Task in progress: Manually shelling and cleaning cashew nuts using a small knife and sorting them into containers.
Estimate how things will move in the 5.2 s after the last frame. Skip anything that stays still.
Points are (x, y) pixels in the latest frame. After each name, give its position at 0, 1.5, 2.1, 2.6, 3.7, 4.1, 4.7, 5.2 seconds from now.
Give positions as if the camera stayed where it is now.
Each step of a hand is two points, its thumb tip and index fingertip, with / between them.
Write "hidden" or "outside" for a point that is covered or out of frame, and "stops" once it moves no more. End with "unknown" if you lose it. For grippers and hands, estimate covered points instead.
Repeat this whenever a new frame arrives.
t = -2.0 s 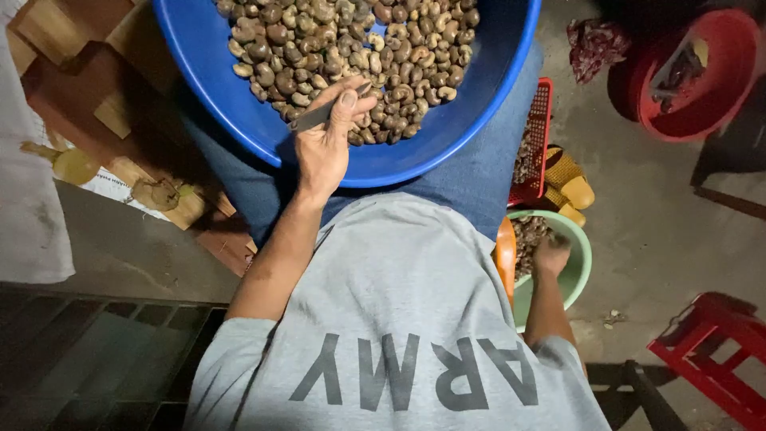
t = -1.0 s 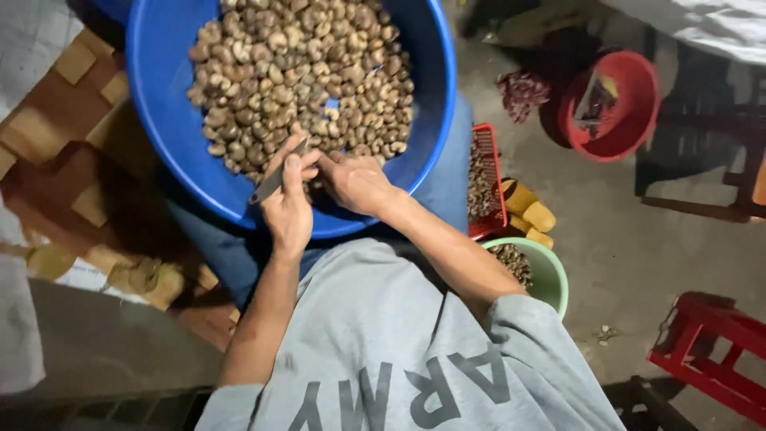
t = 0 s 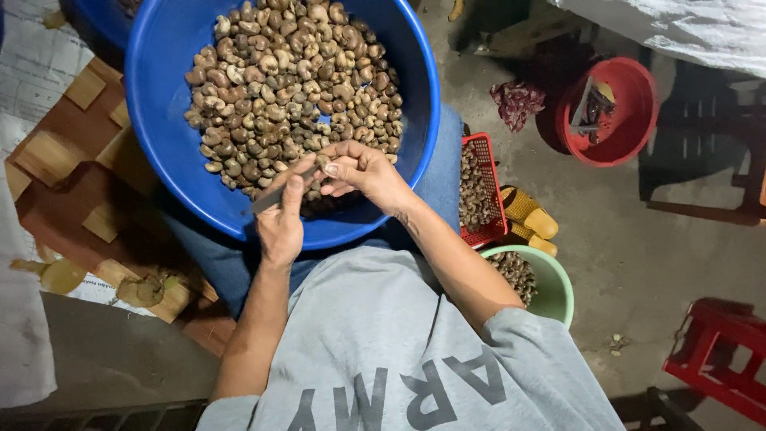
left hand: (295, 178)/(308, 160) (304, 179)/(315, 165) (304, 176)/(314, 164) (303, 175)/(315, 161) (310, 175)/(313, 159) (305, 174)/(312, 158) (304, 175)/(310, 160) (313, 180)/(318, 165)
right hand: (331, 168)/(324, 154) (330, 170)/(326, 154) (333, 172)/(324, 151) (334, 175)/(324, 154) (519, 269)/(532, 266) (413, 171)/(400, 152) (336, 169)/(332, 153) (343, 161)/(344, 150)

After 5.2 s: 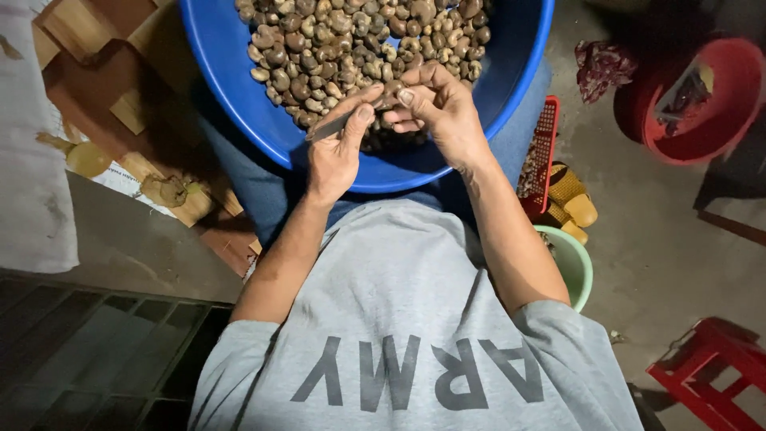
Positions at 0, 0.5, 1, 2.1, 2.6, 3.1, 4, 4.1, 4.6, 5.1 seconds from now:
cashew nut: (393, 91) (391, 93) (391, 100) (384, 108) (388, 104) (387, 107) (391, 109) (389, 105) (393, 103) (487, 113)
right hand: (405, 95)/(407, 81) (398, 109)/(399, 75) (393, 118)/(391, 84) (387, 124)/(389, 94) (390, 117)/(393, 96) (391, 122)/(393, 99) (393, 112)/(383, 90) (397, 108)/(382, 94) (406, 102)/(385, 95) (488, 122)/(483, 100)

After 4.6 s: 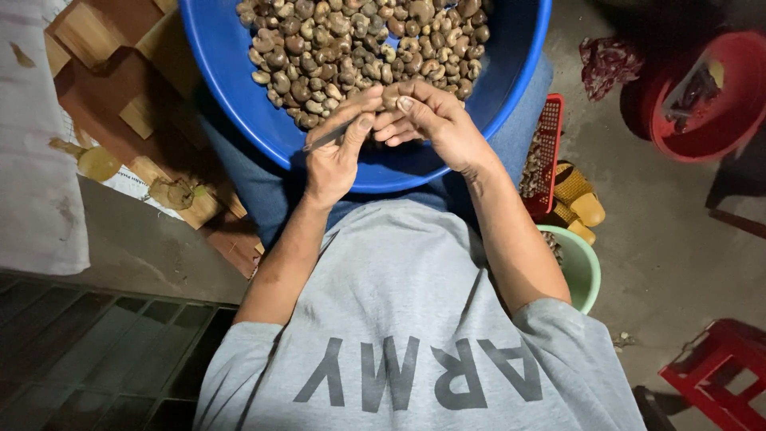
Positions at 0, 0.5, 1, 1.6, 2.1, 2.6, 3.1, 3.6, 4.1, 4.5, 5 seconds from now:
cashew nut: (391, 103) (485, 112) hidden hidden hidden hidden hidden hidden hidden hidden hidden
left hand: (373, 122)/(378, 104) (363, 111)/(370, 92) (362, 111)/(371, 95) (361, 107)/(370, 91) (359, 110)/(366, 91) (353, 109)/(360, 88) (368, 110)/(376, 90) (371, 115)/(382, 100) (364, 110)/(373, 93) (373, 112)/(380, 99) (369, 111)/(374, 93)
right hand: (404, 102)/(383, 95) (486, 121)/(481, 99) (541, 252)/(546, 253) (474, 107)/(465, 86) (401, 131)/(403, 115) (396, 110)/(389, 82) (392, 108)/(391, 83) (390, 113)/(385, 79) (384, 122)/(385, 87) (384, 120)/(388, 88) (390, 117)/(389, 82)

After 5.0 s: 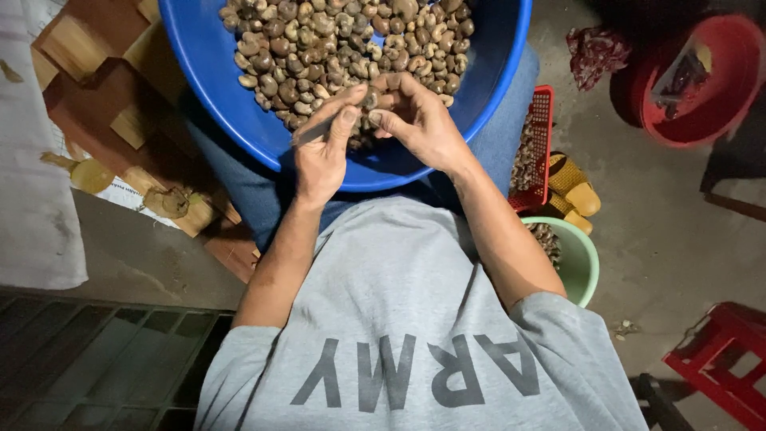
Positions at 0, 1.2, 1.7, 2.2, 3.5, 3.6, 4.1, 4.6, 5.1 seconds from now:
right hand: (377, 119)/(374, 85) (386, 107)/(368, 96) (391, 99)/(369, 103) (387, 100)/(375, 95) (473, 110)/(463, 82) (427, 94)/(418, 70) (421, 83)/(417, 67) (397, 105)/(396, 88) (385, 108)/(376, 88)

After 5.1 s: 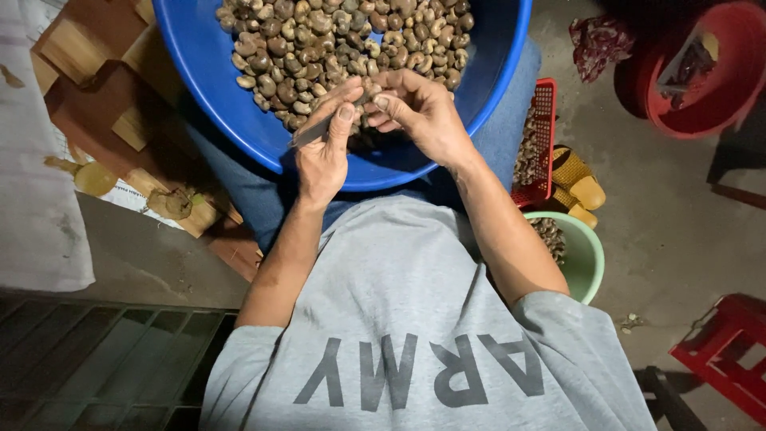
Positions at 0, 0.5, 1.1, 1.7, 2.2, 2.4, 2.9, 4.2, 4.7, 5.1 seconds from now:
cashew nut: (372, 92) (370, 98) (371, 101) (376, 95) (373, 98) (372, 98) (374, 96) (373, 102) (413, 113) hidden
right hand: (381, 101)/(371, 81) (376, 108)/(372, 77) (376, 112)/(364, 79) (386, 97)/(367, 79) (378, 106)/(364, 79) (377, 109)/(365, 85) (378, 103)/(368, 78) (374, 117)/(362, 89) (421, 121)/(412, 93) (538, 191)/(539, 189)

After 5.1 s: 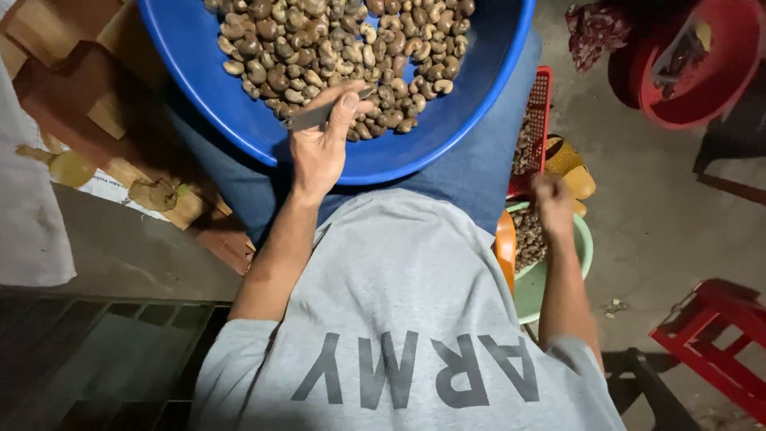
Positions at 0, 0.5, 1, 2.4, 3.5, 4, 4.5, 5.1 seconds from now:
small flat metal knife: (326, 111) (327, 111) (308, 107) (326, 125) (322, 122) (321, 120) (325, 122) (310, 118)
cashew nut: hidden hidden hidden (381, 83) (374, 94) (372, 93) (374, 85) (369, 97)
left hand: (350, 99)/(362, 84) (354, 102)/(363, 88) (332, 93)/(341, 69) (362, 116)/(371, 99) (361, 108)/(367, 91) (360, 109)/(367, 93) (361, 114)/(372, 101) (345, 102)/(354, 86)
right hand: (536, 182)/(536, 180) (534, 167)/(544, 155) (397, 101)/(394, 77) (383, 107)/(378, 67) (377, 115)/(374, 79) (376, 116)/(371, 76) (382, 107)/(377, 74) (377, 118)/(371, 78)

